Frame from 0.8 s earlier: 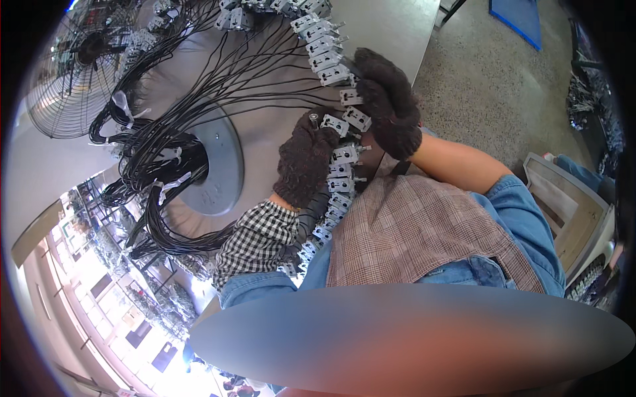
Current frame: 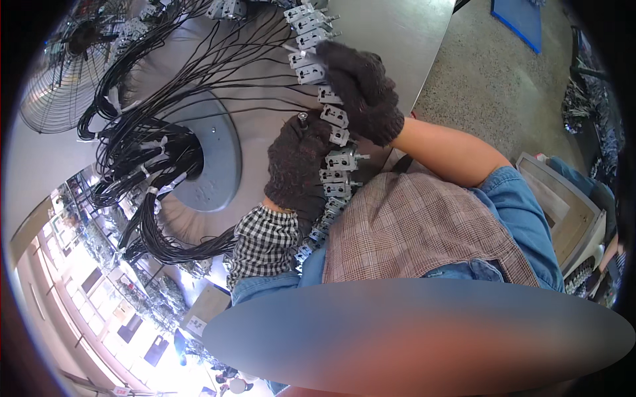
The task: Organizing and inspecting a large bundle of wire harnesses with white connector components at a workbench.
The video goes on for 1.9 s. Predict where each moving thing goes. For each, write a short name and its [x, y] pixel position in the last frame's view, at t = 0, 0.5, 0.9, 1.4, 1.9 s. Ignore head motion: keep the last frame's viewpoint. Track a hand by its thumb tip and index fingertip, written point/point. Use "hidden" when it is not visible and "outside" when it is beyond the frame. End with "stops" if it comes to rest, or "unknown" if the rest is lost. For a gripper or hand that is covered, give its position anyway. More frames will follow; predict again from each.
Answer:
slim metal screwdriver: [302, 118] [267, 128] [287, 112] stops
small metal adjusting tool: [304, 55] [316, 55] [349, 84] [384, 118] [371, 132]
left hand: [319, 128]/[322, 116] [271, 123]/[272, 97] [284, 105]/[285, 86] [288, 107]/[288, 90] [277, 107]/[288, 91]
right hand: [331, 77]/[326, 54] [334, 77]/[330, 57] [366, 77]/[355, 59] [414, 132]/[407, 115] [391, 152]/[388, 128]

